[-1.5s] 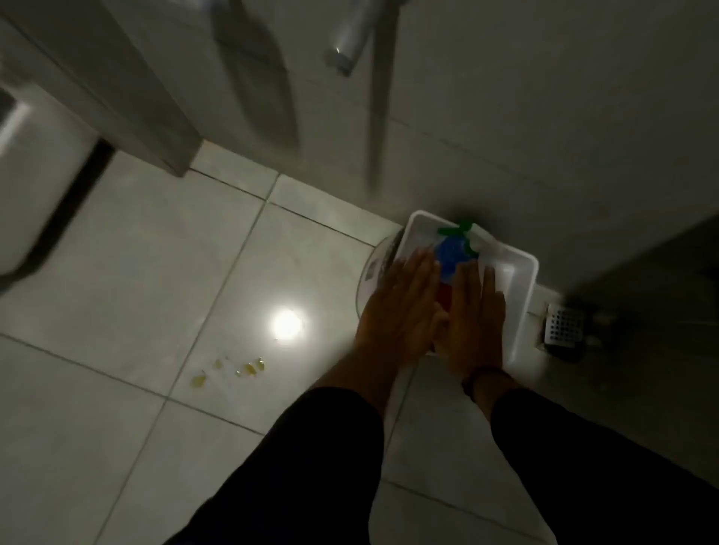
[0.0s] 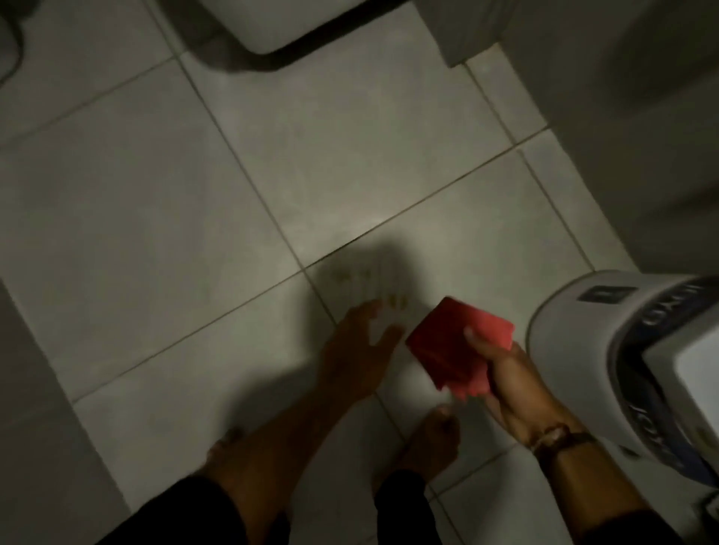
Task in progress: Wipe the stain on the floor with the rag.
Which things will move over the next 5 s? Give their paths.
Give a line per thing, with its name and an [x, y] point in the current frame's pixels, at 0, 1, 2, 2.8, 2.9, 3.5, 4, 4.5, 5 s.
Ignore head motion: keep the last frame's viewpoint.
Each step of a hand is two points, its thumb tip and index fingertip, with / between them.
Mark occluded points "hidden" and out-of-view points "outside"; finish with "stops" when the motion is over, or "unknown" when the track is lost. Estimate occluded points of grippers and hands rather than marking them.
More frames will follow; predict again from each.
red rag: [458, 346] [351, 327] [371, 285] [368, 213] [381, 212] [331, 289] [348, 311] [357, 372] [379, 222]
left hand: [389, 329]/[370, 303] [294, 324]/[282, 294] stops
right hand: [463, 329]/[451, 319] [340, 345]/[344, 311] [358, 315]/[368, 284] [359, 227]/[366, 198] [366, 222]/[386, 195] [320, 305]/[319, 275] [331, 349]/[328, 315] [340, 392]/[341, 357] [355, 243]/[368, 215]

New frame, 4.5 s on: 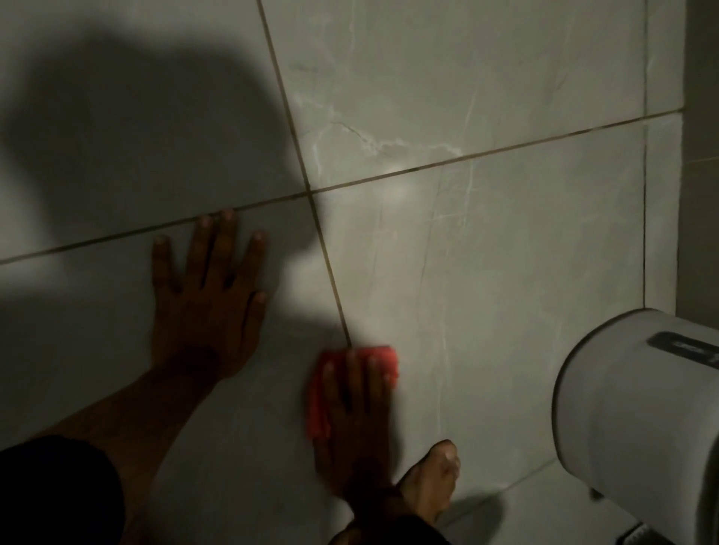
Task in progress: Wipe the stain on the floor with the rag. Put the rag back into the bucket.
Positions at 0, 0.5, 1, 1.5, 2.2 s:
red rag: [352, 388] [464, 156] [508, 242] [358, 348] outside
left hand: [257, 290]/[250, 230] [258, 292]/[253, 231] [256, 292]/[249, 235] [277, 306]/[264, 256] outside
right hand: [317, 414]/[332, 360] [406, 177]/[441, 135] [468, 249]/[507, 222] [358, 372]/[354, 324] outside

